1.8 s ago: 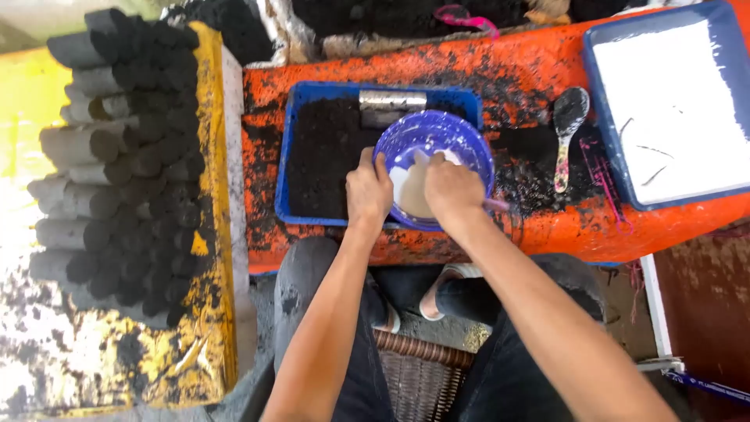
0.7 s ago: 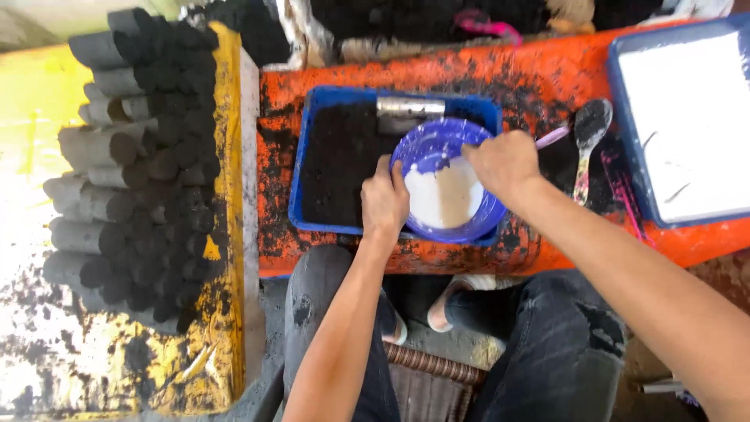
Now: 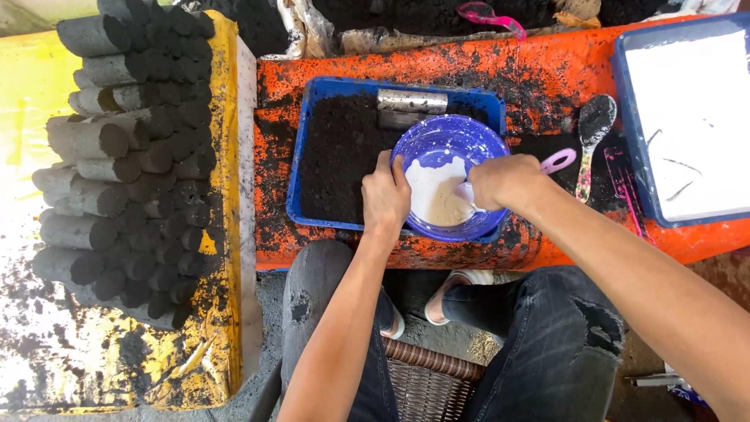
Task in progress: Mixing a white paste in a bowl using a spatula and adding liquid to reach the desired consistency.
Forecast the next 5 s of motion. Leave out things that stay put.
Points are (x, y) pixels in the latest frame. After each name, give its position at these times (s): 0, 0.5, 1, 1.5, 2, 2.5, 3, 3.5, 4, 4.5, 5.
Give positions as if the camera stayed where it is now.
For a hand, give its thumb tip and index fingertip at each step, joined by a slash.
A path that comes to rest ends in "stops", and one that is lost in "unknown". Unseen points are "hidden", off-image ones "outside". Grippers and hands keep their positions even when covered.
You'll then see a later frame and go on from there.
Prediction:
lilac plastic spatula: (516, 178) (498, 201) (456, 196) (477, 173) (505, 172) (487, 163) (469, 160) (464, 175) (480, 204) (526, 157) (480, 164)
right hand: (486, 200)/(488, 197) (469, 213)/(473, 206) (443, 199)/(443, 199) (455, 186)/(450, 179) (483, 166)/(488, 155) (465, 157)/(471, 148) (447, 161)/(446, 155) (432, 179)/(435, 179) (449, 211)/(453, 212) (501, 164)/(494, 148) (461, 164)/(462, 152)

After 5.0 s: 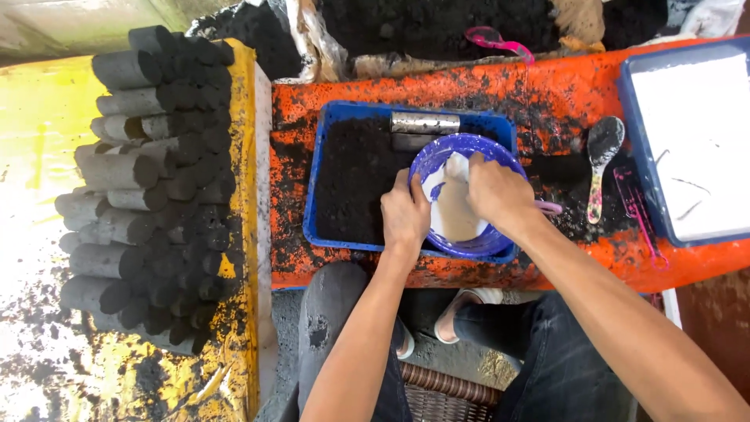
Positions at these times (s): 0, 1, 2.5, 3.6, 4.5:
lilac plastic spatula: (496, 188) (509, 238) (500, 227) (501, 209) (518, 239)
right hand: (478, 187)/(478, 175) (483, 245)/(481, 246) (490, 233)/(482, 229) (483, 207)/(473, 191) (502, 252)/(501, 250)

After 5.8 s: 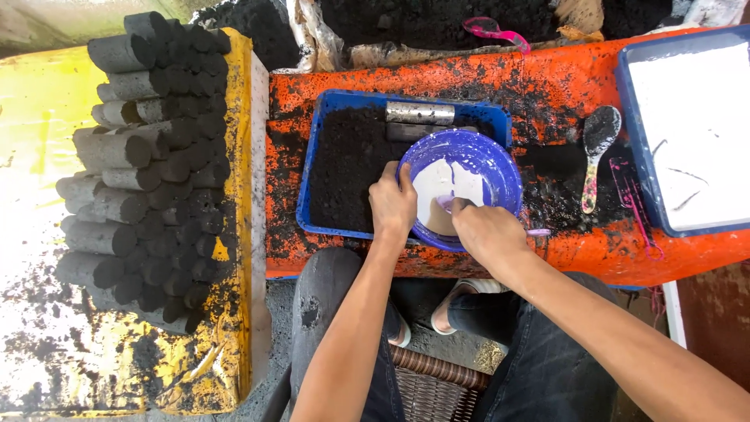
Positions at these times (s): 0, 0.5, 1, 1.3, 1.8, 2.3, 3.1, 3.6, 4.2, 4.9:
lilac plastic spatula: (486, 218) (501, 234) (522, 180) (530, 179) (534, 164) (536, 147) (578, 124) (587, 141) (636, 126) (535, 206)
right hand: (469, 219)/(471, 218) (483, 249)/(489, 252) (520, 183)/(526, 184) (531, 182)/(533, 186) (525, 158)/(537, 158) (537, 151)/(565, 153) (604, 146)/(622, 137) (610, 175)/(634, 161) (653, 162)/(670, 155) (520, 203)/(532, 212)

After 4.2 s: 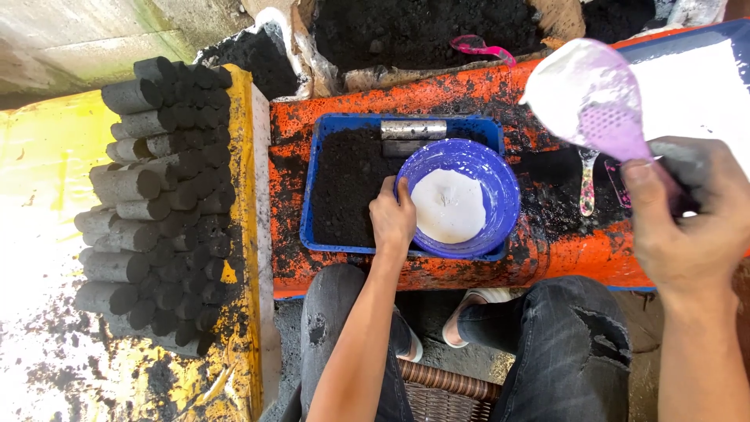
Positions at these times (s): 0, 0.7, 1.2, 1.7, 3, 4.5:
lilac plastic spatula: (615, 131) (530, 212) (517, 209) (502, 212) (468, 196) (487, 177)
right hand: (634, 164)/(651, 157) (514, 210)/(528, 219) (515, 216)/(515, 212) (504, 226)/(502, 220) (467, 199)/(467, 195) (478, 174)/(483, 166)

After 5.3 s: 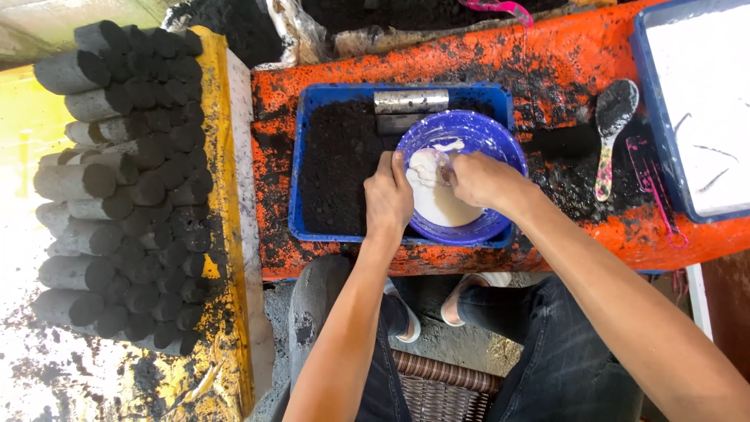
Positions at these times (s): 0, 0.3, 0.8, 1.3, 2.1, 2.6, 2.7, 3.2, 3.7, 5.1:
lilac plastic spatula: (466, 178) (460, 193) (512, 173) (510, 155) (484, 209) (491, 186) (513, 158) (497, 195) (516, 193) (529, 167)
right hand: (451, 182)/(457, 176) (449, 201)/(455, 197) (489, 172)/(481, 167) (492, 170)/(487, 160) (467, 219)/(476, 223) (462, 207)/(468, 211) (491, 172)/(499, 176) (477, 205)/(481, 196) (490, 210)/(498, 205) (516, 184)/(515, 186)

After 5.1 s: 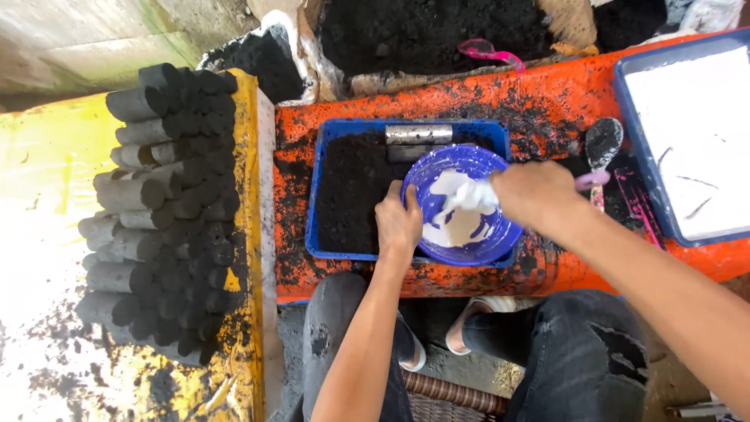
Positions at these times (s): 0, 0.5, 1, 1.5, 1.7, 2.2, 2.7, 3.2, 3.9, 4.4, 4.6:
lilac plastic spatula: (527, 188) (496, 194) (471, 223) (520, 171) (504, 167) (511, 207) (530, 149) (491, 202) (498, 231) (503, 188) (491, 195)
right hand: (516, 203)/(515, 205) (477, 203)/(483, 194) (448, 228)/(448, 227) (498, 181)/(496, 188) (484, 169)/(476, 160) (489, 226)/(491, 213) (504, 171)/(512, 175) (473, 212)/(475, 205) (472, 240)/(481, 241) (486, 186)/(481, 168) (476, 198)/(478, 185)

